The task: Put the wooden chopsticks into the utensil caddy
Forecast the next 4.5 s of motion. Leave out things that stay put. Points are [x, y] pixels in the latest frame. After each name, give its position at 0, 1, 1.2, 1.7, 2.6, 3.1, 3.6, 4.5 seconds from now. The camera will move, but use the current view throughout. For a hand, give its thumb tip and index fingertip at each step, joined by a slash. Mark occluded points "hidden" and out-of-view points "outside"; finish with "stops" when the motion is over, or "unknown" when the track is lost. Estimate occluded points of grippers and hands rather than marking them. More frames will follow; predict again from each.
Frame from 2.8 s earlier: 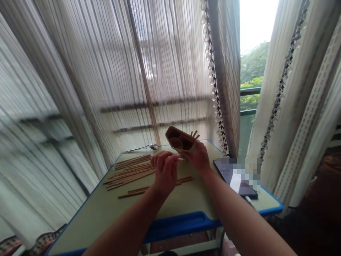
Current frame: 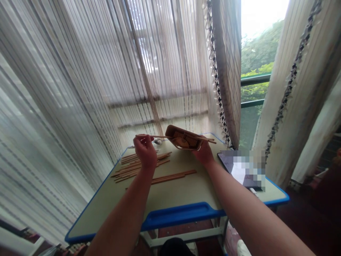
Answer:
wooden chopstick: [156, 137] [166, 143] [167, 143] [169, 147] [169, 148] [168, 147] [168, 144] [157, 141]
left hand: [148, 136]/[145, 138] [167, 142]/[168, 140] [168, 144]/[168, 141] [169, 160]/[168, 157] [168, 162]/[169, 163] [174, 157]/[169, 149] [170, 144]/[171, 143] [148, 139]/[156, 143]

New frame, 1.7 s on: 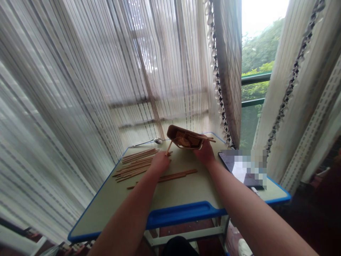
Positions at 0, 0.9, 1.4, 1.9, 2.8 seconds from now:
wooden chopstick: [169, 146] [170, 147] [169, 147] [169, 144] [158, 141]
left hand: [170, 159]/[169, 156] [169, 162]/[170, 163] [175, 157]/[170, 149] [171, 143]/[172, 143] [149, 138]/[157, 142]

